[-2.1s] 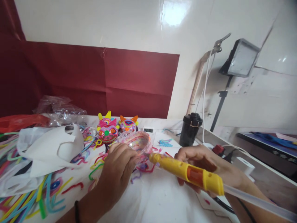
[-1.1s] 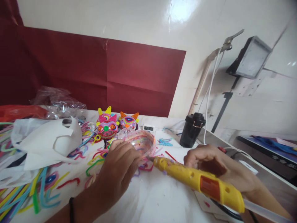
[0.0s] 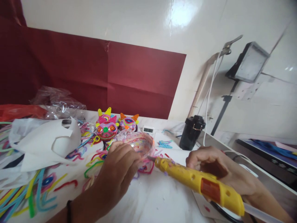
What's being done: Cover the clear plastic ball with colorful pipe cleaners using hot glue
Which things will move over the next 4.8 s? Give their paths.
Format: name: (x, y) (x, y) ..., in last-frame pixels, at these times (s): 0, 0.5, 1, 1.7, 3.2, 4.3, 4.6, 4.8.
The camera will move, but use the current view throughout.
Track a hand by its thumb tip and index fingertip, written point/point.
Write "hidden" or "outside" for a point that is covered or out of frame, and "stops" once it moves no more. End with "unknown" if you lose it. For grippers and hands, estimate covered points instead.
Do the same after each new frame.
yellow hot glue gun: (203, 183) (200, 179) (199, 177) (196, 171) (193, 168) (156, 202) (144, 212) (144, 212)
clear plastic ball shell striped with pipe cleaners: (140, 147) (139, 146) (138, 146) (139, 147) (138, 147) (128, 142) (130, 143) (136, 143)
left hand: (136, 160)/(140, 167) (136, 159)/(140, 167) (137, 158)/(140, 165) (136, 154)/(138, 163) (135, 154)/(135, 162) (121, 141)/(123, 146) (124, 144)/(126, 151) (129, 148)/(131, 156)
right hand: (209, 197)/(193, 176) (210, 195)/(193, 176) (209, 194)/(193, 174) (205, 189)/(193, 171) (201, 183)/(192, 170) unknown

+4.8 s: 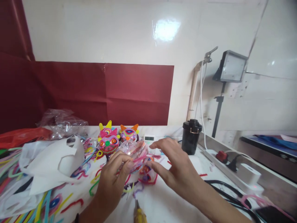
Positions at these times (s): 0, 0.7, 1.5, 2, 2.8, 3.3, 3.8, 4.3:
clear plastic ball shell striped with pipe cleaners: (135, 155) (143, 161) (148, 166) (149, 174) (150, 183) (150, 183) (149, 181) (147, 177)
left hand: (130, 160)/(132, 168) (136, 166)/(139, 174) (139, 169)/(141, 178) (141, 171)/(140, 183) (146, 171)/(147, 180) (151, 176)/(149, 185) (148, 176)/(143, 183) (142, 173)/(136, 181)
right hand: (150, 162)/(150, 152) (152, 158)/(154, 163) (155, 164)/(160, 165) (156, 169)/(153, 164) (157, 177)/(157, 174) (154, 176)/(151, 178) (152, 173)/(150, 174) (155, 169)/(153, 170)

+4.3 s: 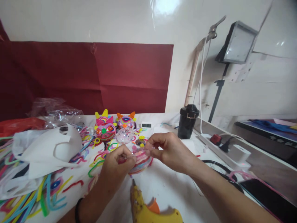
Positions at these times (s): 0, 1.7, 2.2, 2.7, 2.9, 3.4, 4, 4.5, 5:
yellow hot glue gun: (145, 212) hidden (153, 203) (153, 158) (154, 156) (160, 158) (157, 161) (151, 165) (150, 166)
clear plastic ball shell striped with pipe cleaners: (140, 159) (116, 152) (116, 154) (124, 161) (124, 162) (125, 161) (126, 164) stops
left hand: (135, 156)/(130, 163) (105, 147)/(112, 141) (107, 146)/(110, 145) (113, 171)/(105, 157) (113, 169)/(105, 159) (121, 157)/(118, 163) (121, 154)/(120, 162) stops

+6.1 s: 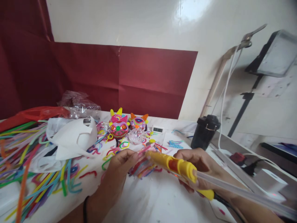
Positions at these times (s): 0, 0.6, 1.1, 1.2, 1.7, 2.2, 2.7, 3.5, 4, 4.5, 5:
yellow hot glue gun: (177, 167) (180, 161) (182, 161) (180, 161) (182, 158) (184, 155) (186, 153) (146, 205) (156, 222) stops
clear plastic ball shell striped with pipe cleaners: (143, 163) (144, 162) (144, 162) (144, 162) (144, 162) (145, 162) (144, 161) (139, 155) (148, 164) (151, 167) (155, 172)
left hand: (139, 152)/(136, 162) (140, 153)/(137, 161) (141, 153)/(136, 162) (141, 153)/(136, 162) (139, 153)/(136, 160) (139, 152)/(134, 161) (136, 151)/(133, 159) (134, 150)/(132, 156) (145, 160)/(143, 166) (148, 165)/(146, 173) (150, 170)/(148, 178)
right hand: (191, 183)/(179, 174) (193, 178)/(184, 170) (191, 179)/(185, 170) (190, 177)/(185, 170) (193, 173)/(184, 167) (195, 169)/(186, 164) (198, 167)/(189, 163) (158, 210)/(153, 209) (161, 159)/(158, 152) (158, 163)/(163, 166) (160, 170)/(165, 163)

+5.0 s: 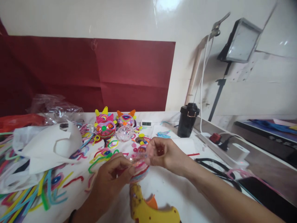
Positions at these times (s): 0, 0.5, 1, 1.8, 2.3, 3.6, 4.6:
clear plastic ball shell striped with pipe cleaners: (138, 167) (141, 173) (142, 176) (140, 176) (138, 173) (130, 171) (130, 170)
left hand: (133, 166)/(132, 174) (133, 166)/(134, 177) (137, 169)/(135, 179) (137, 168)/(135, 173) (135, 166)/(133, 171) (130, 166)/(129, 171) (127, 167)/(129, 173)
right hand: (143, 163)/(148, 155) (148, 168)/(148, 168) (145, 173)/(146, 173) (140, 174)/(139, 172) (137, 168)/(136, 164) (131, 167)/(136, 178) (131, 170)/(131, 177)

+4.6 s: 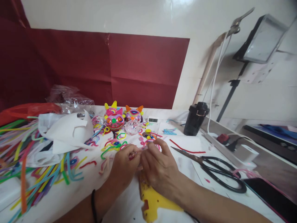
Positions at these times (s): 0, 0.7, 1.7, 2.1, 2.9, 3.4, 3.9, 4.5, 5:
clear plastic ball shell striped with pipe cleaners: (142, 157) (143, 156) (142, 152) (142, 151) (144, 151) (143, 151) (143, 148) (141, 146) (139, 145)
left hand: (138, 154)/(140, 159) (139, 153)/(141, 158) (138, 147)/(137, 152) (137, 149)/(137, 153) (138, 149)/(139, 155) (139, 150)/(139, 155) (140, 153)/(141, 161) (140, 150)/(140, 156) (139, 152)/(141, 159)
right hand: (144, 156)/(142, 163) (146, 149)/(149, 159) (153, 144)/(147, 147) (147, 147)/(147, 155) (162, 134)/(159, 137) (146, 149)/(148, 157) (146, 159)/(144, 163) (148, 150)/(146, 153) (145, 151)/(147, 160)

